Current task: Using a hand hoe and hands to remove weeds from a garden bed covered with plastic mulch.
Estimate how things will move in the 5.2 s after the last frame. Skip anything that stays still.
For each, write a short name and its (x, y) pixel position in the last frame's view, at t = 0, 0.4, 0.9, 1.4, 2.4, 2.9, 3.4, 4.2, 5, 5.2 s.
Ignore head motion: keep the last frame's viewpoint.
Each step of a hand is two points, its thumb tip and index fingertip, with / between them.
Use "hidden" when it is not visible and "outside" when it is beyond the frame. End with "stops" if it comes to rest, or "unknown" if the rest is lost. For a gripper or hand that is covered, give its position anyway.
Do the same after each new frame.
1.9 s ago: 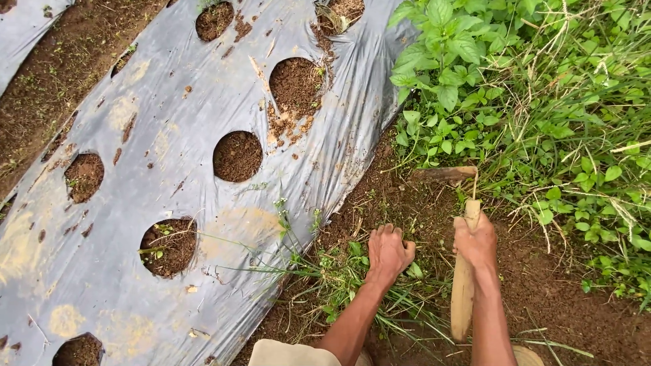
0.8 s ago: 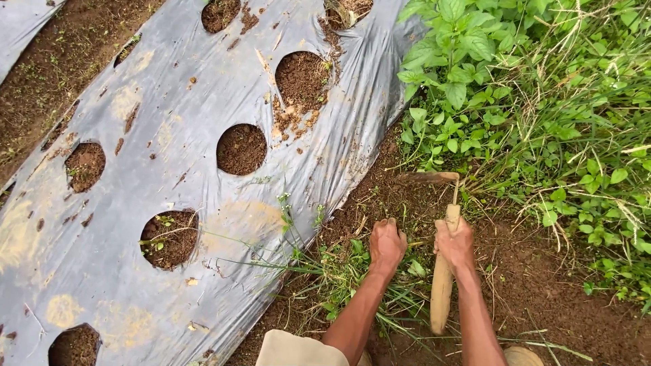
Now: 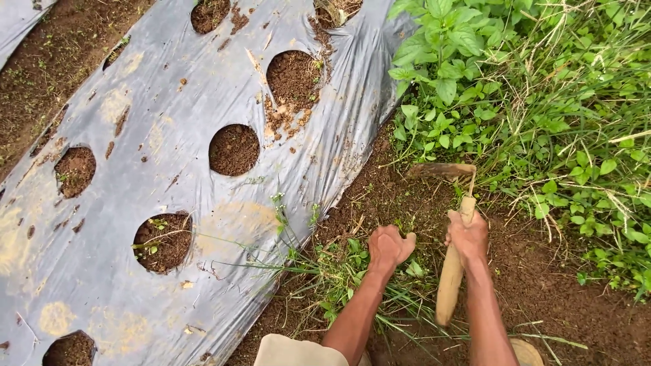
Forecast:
hand hoe with wooden handle: (459, 242) (470, 256) (459, 276) (447, 278) (444, 323) (463, 327) (429, 328) (404, 331) (408, 323) (410, 327)
pile of pulled green weeds: (348, 272) (348, 272) (348, 272) (348, 272) (348, 272) (348, 272) (341, 281) (364, 277) (374, 266) (371, 273)
left hand: (407, 242)/(400, 245) (413, 235)/(405, 203) (410, 257)/(416, 257) (404, 271)/(407, 275) (401, 259)/(415, 257) (457, 282)/(449, 254) (406, 291)/(408, 275) (358, 310)/(316, 301) (359, 291)/(338, 296) (347, 300)/(306, 302)
right hand: (448, 218)/(451, 217) (454, 237)/(459, 236) (451, 245)/(455, 245) (442, 246)/(447, 248) (435, 291)/(437, 292) (469, 294)/(467, 299) (442, 297)/(440, 303) (419, 308)/(421, 309) (421, 303)/(419, 304) (422, 302)/(421, 303)

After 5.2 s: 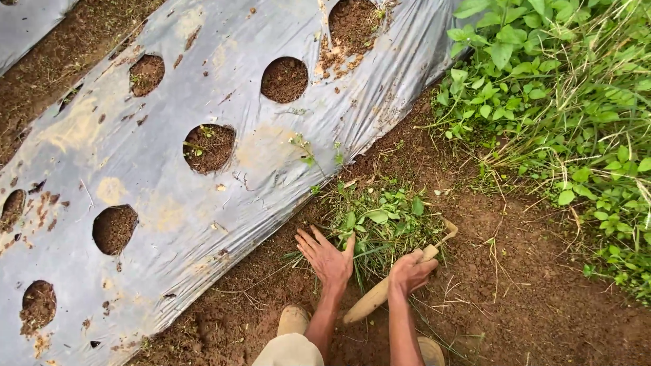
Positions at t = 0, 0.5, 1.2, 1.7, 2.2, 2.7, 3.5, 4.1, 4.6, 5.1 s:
hand hoe with wooden handle: (405, 272) (409, 273) (405, 276) (413, 286) (425, 285) (417, 287) (413, 285) (415, 287) (417, 289) (416, 296)
pile of pulled green weeds: (380, 224) (386, 222) (387, 209) (391, 217) (404, 219) (413, 221) (410, 218) (407, 225) stops
left hand: (354, 232)/(316, 228) (365, 242)/(350, 248) (394, 217)/(370, 228) (390, 230)/(369, 233) (392, 237)/(371, 209) (408, 237)/(383, 206) (410, 216)/(387, 199) (390, 214)/(383, 214) (384, 231)/(367, 226) (413, 236)/(373, 226)
right hand: (422, 253)/(421, 256) (429, 247)/(422, 251) (423, 250)/(409, 257) (429, 260)/(423, 262) (448, 273)/(437, 270) (439, 265)/(425, 273) (434, 256)/(414, 266) (430, 267)/(429, 265) (437, 261)/(420, 274) (432, 268)/(420, 278)

